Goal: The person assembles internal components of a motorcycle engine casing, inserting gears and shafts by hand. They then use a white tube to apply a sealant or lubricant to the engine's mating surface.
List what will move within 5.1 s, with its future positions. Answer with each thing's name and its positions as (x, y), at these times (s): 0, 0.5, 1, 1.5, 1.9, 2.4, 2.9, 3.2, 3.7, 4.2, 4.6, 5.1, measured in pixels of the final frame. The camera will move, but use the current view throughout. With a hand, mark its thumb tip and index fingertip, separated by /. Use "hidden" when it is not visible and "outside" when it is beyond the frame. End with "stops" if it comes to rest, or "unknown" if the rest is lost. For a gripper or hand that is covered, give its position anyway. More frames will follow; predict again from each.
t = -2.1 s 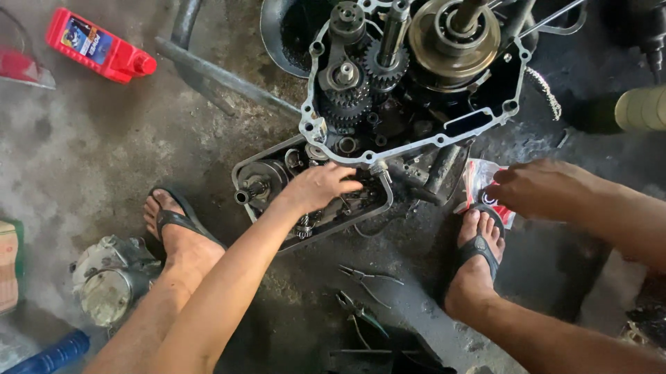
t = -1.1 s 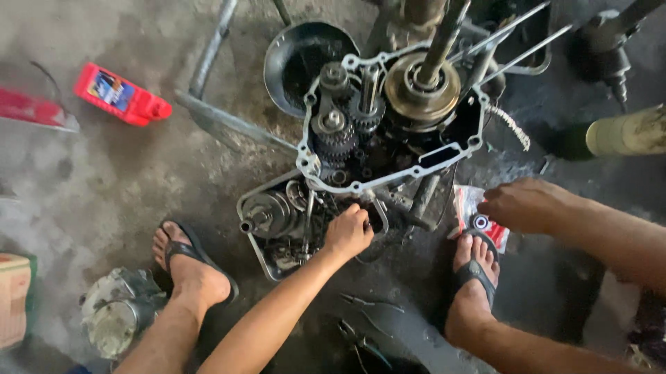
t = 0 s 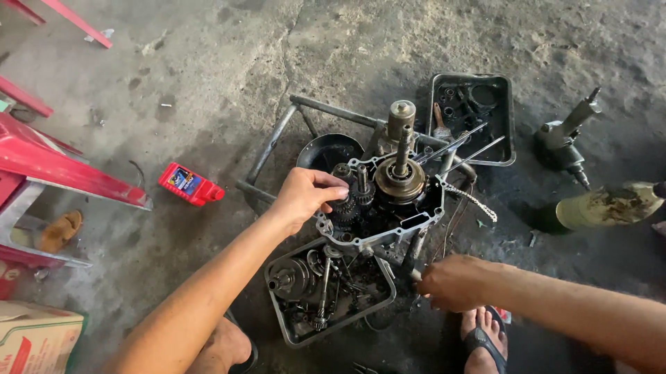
geared steel shaft: (324, 291) (324, 291) (324, 291) (324, 291) (324, 291) (324, 291) (321, 282) (320, 279) (334, 302) (358, 284) (358, 199) (340, 202)
left hand: (345, 192)/(346, 189) (344, 199)/(343, 190) (339, 204)/(344, 189) (332, 215)/(346, 189) (336, 214)/(350, 191) (340, 207)/(344, 190) (329, 312)/(328, 294) (322, 308)/(324, 304) (321, 327)/(327, 323) (334, 317)/(347, 318) (304, 222)/(307, 219) (305, 221)/(309, 217)
right hand: (434, 309)/(432, 297) (429, 308)/(426, 297) (432, 308)/(428, 297) (434, 307)/(429, 295) (427, 303)/(427, 296) (436, 300)/(429, 290) (447, 307)/(448, 301) (444, 307)/(443, 298) (406, 324)/(401, 316) (362, 303)/(342, 272) (352, 204)/(356, 191) (323, 200)/(347, 190)

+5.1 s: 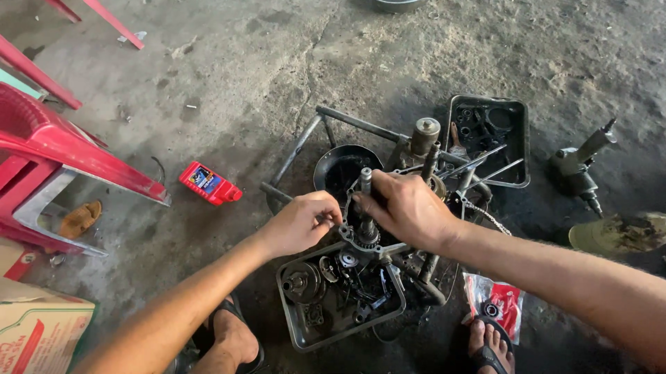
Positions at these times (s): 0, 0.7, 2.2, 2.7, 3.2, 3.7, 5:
geared steel shaft: (366, 208) (369, 220) (363, 224) (366, 231) (364, 228) (365, 235) (374, 231)
open engine casing: (395, 215) (395, 215) (395, 215) (395, 215) (395, 215) (395, 215) (403, 230)
left hand: (331, 223)/(335, 220) (332, 239)/(334, 230) (332, 248)/(333, 233) (332, 252)/(333, 236) (328, 251)/(334, 239) (334, 254)/(330, 241) (345, 263)/(343, 265)
right hand: (357, 203)/(379, 196) (361, 224)/(368, 212) (361, 219)/(366, 204) (363, 224)/(363, 213) (365, 224)/(364, 211) (368, 233)/(360, 216) (486, 202)/(469, 172)

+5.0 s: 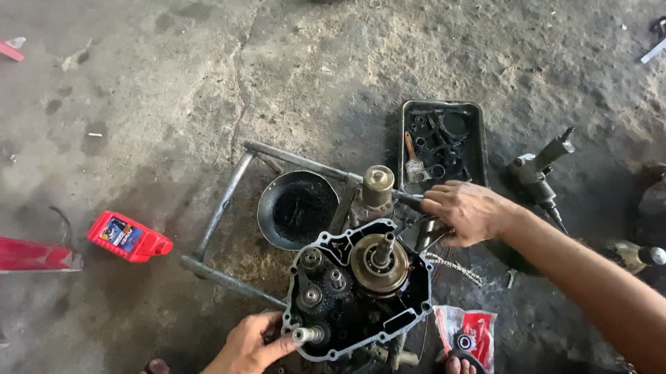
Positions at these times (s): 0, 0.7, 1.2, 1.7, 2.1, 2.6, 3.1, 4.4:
open engine casing: (359, 291) (368, 274) (366, 277) (366, 275) (365, 281) (350, 284) stops
tubular metal engine stand: (317, 255) (315, 256) (313, 255) (313, 259) (311, 265) (306, 263) stops
crankshaft with round flywheel: (379, 262) (379, 262) (379, 262) (379, 262) (379, 262) (390, 253) (385, 250) (385, 254)
left hand: (295, 341)/(296, 332) (314, 327)/(314, 305) (305, 337)/(310, 319) (278, 312)/(268, 303) (288, 323)/(280, 311) (281, 324)/(277, 315) (279, 331)/(272, 325) (278, 332)/(275, 322)
right hand: (448, 243)/(428, 209) (441, 204)/(444, 190) (436, 208)/(433, 189) (430, 207)/(439, 191) (428, 217)/(433, 193) (398, 263)/(384, 240) (391, 255)/(386, 227) (379, 254)/(387, 226)

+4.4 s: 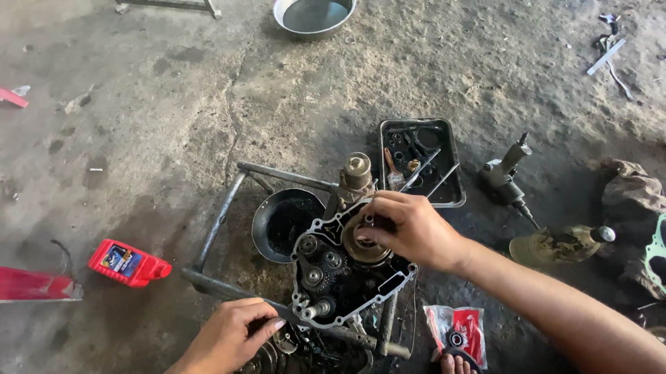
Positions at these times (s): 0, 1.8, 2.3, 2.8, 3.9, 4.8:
black and white patterned rag: hidden outside (375, 207) (358, 211) (342, 192) (353, 214)
left hand: (278, 326)/(275, 318) (441, 341)/(445, 304) (369, 238)/(345, 210) (361, 216)/(350, 202) (364, 217)/(357, 197) (364, 213)/(360, 206)
right hand: (363, 238)/(367, 214) outside (382, 194)/(405, 164) (352, 210)/(365, 193) (349, 188)/(348, 177) (337, 180)/(345, 173)

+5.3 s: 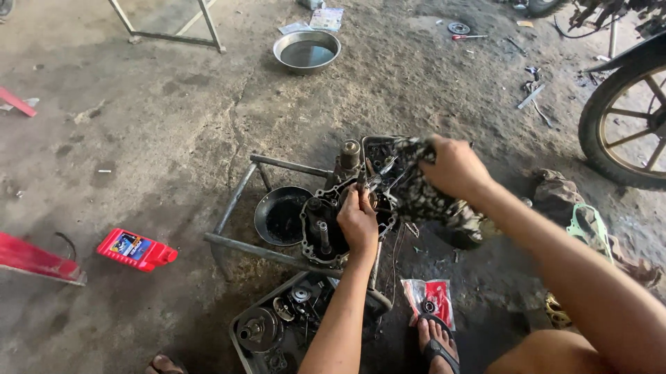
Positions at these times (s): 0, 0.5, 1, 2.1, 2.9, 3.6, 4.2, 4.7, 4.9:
black and white patterned rag: (429, 189) (380, 197) (390, 178) (616, 210) hidden hidden hidden hidden hidden
white sealant tube: hidden hidden hidden hidden hidden hidden (340, 287) (341, 284) (355, 294)
left hand: (363, 190)/(359, 185) (369, 195)/(355, 181) (365, 191)/(359, 183) (474, 189)/(483, 184) (314, 308)/(301, 302) (294, 362)/(289, 359) (337, 282)/(338, 280) (336, 289)/(338, 284) (340, 310)/(347, 305)
right hand: (418, 161)/(428, 151) (359, 183)/(364, 169) (381, 170)/(370, 157) (502, 237)/(526, 193) (586, 350)/(586, 349) (407, 304)/(403, 300) (448, 309)/(445, 307) (431, 317)/(426, 314) (414, 338)/(411, 330)

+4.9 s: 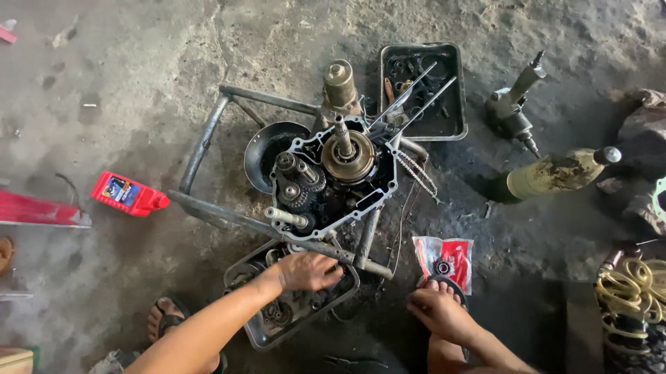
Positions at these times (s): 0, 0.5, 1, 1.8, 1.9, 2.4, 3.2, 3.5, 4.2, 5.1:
white sealant tube: (351, 255) (383, 309) (481, 259) (483, 270) (482, 270) (473, 277) (474, 275) (476, 275) (544, 176) (396, 128)
thin metal pin: hidden hidden (446, 314) (445, 303) (445, 304) (406, 315) (422, 324) (420, 325) hidden hidden
left hand: (329, 272)/(337, 267) (363, 353)/(376, 341) (440, 323)/(435, 307) (433, 308)/(431, 300) (431, 307)/(431, 300) (420, 306)/(417, 301) (428, 328)/(421, 322) (426, 327)/(421, 320) (314, 370)/(309, 361) (284, 273)/(268, 221)
right hand: (413, 307)/(411, 298) (396, 337)/(393, 303) (482, 268)/(465, 255) (483, 272)/(476, 269) (480, 273)/(476, 269) (477, 273)/(474, 277) (483, 271)/(476, 272) (484, 271)/(479, 272) (511, 203)/(514, 193) (387, 142)/(390, 122)

